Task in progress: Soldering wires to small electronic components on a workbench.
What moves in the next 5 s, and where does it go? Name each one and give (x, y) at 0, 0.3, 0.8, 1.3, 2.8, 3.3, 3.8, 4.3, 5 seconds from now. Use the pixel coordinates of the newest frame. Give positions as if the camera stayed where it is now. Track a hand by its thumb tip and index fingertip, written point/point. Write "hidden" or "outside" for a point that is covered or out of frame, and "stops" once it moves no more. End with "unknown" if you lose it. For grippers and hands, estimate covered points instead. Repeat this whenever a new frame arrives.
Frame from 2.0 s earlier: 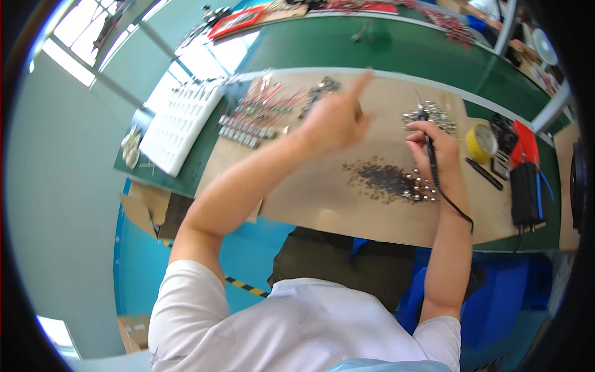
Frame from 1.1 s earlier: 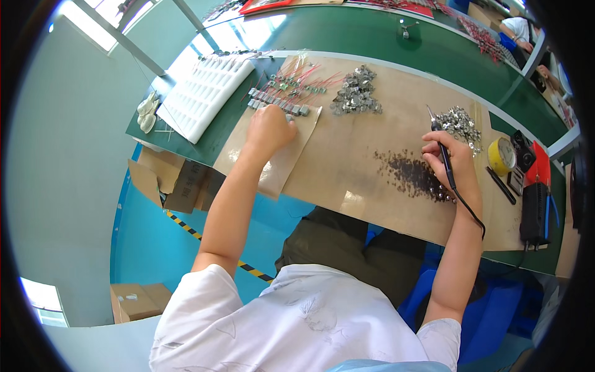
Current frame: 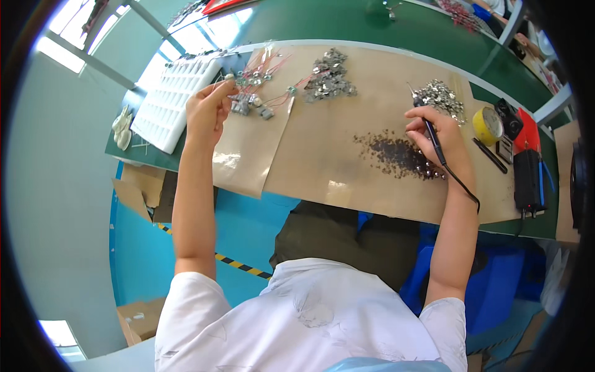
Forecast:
black soldering iron: (431, 132) (439, 135) (431, 127) (424, 132) (445, 173) (443, 173) (445, 172) stops
gray component with red wires and green circuit board: (230, 79) (232, 67) (346, 161) stops
left hand: (230, 79)/(234, 85) (231, 73)/(229, 67) (335, 164)/(345, 153) (384, 96)/(378, 97) (390, 127)/(386, 123) stops
right hand: (413, 132)/(410, 115) (419, 132)/(416, 116) (416, 131)/(412, 116) (410, 136)/(405, 120) (434, 159)/(433, 152) stops

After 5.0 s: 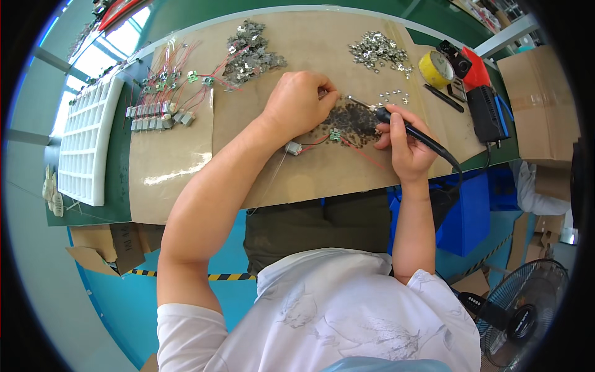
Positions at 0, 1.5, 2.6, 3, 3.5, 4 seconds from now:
black soldering iron: (409, 128) (391, 129) (379, 105) (381, 110) (375, 115) (400, 126)
thin solder wire: (281, 161) hidden hidden (267, 195) (262, 202) (262, 203)
left hand: (335, 95)/(330, 91) (351, 139)/(354, 129) (322, 111)/(316, 111) (331, 108)/(327, 103) stops
right hand: (389, 117)/(386, 107) (367, 126)/(375, 107) (365, 91)/(361, 72) (365, 101)/(362, 80) (362, 107)/(356, 88) (383, 124)/(391, 101)

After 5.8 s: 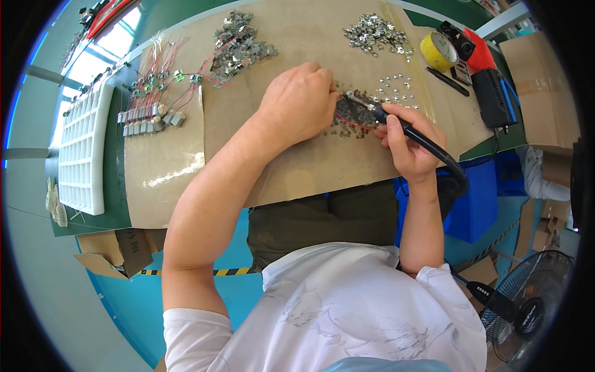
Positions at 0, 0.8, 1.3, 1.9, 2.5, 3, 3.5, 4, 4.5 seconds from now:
black soldering iron: (403, 127) (399, 112) (389, 114) (388, 114) (386, 113) (382, 114) (422, 130) (415, 137) (416, 138)
thin solder wire: (267, 177) hidden hidden hidden hidden hidden (260, 204) (267, 204) (267, 204)
small silver contact plate: (350, 94) (350, 94) (350, 94) (350, 94) (311, 64) stops
left hand: (332, 94)/(324, 91) (332, 94)/(323, 91) (331, 94)/(324, 91) (331, 94)/(323, 90) (310, 66)/(298, 60) (334, 80)/(327, 76) (344, 91)/(337, 86) (343, 100)/(341, 94) (345, 100)/(341, 95)
right hand: (388, 119)/(388, 109) (383, 99)/(383, 81) (375, 105)/(372, 85) (376, 103)/(372, 83) (374, 102)/(372, 85) (369, 103)/(365, 86) (405, 121)/(411, 101) (400, 126)/(401, 117) (399, 126)/(399, 117)

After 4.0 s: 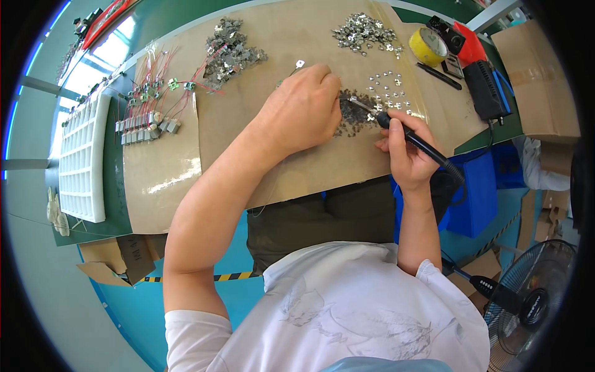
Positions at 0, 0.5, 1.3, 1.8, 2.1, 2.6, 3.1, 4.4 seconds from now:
thin solder wire: (263, 206) (262, 207) (262, 207) (262, 208) (263, 208) (263, 207) (267, 207) (273, 190)
small silver contact plate: (299, 64) (300, 63) (299, 64) (298, 65) (297, 64) (298, 64) hidden (311, 68)
left hand: (333, 101)/(330, 95) (335, 100)/(331, 96) (333, 101)/(331, 97) (333, 103)/(331, 98) (334, 101)/(331, 98) (334, 100)/(330, 97) (332, 82)/(330, 80) (332, 98)/(330, 97)

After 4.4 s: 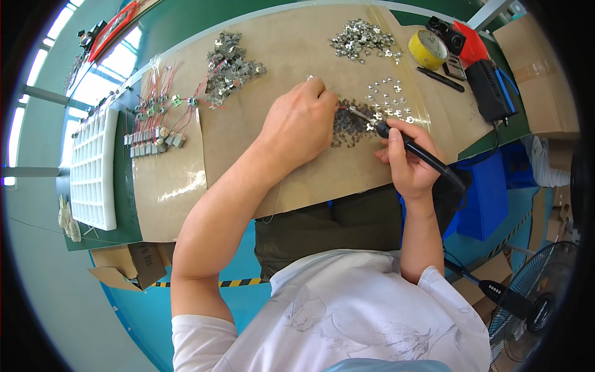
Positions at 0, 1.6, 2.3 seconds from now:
black soldering iron: (406, 142) (406, 139) (436, 71)
thin solder wire: (276, 200) (278, 198) (285, 210)
small silver contact plate: (310, 78) (312, 79) (322, 80)
left hand: (332, 108)/(331, 106) (334, 111)/(331, 108) (339, 118)/(337, 113)
right hand: (390, 132)/(390, 123) (390, 130)/(388, 122) (419, 52)/(416, 33)

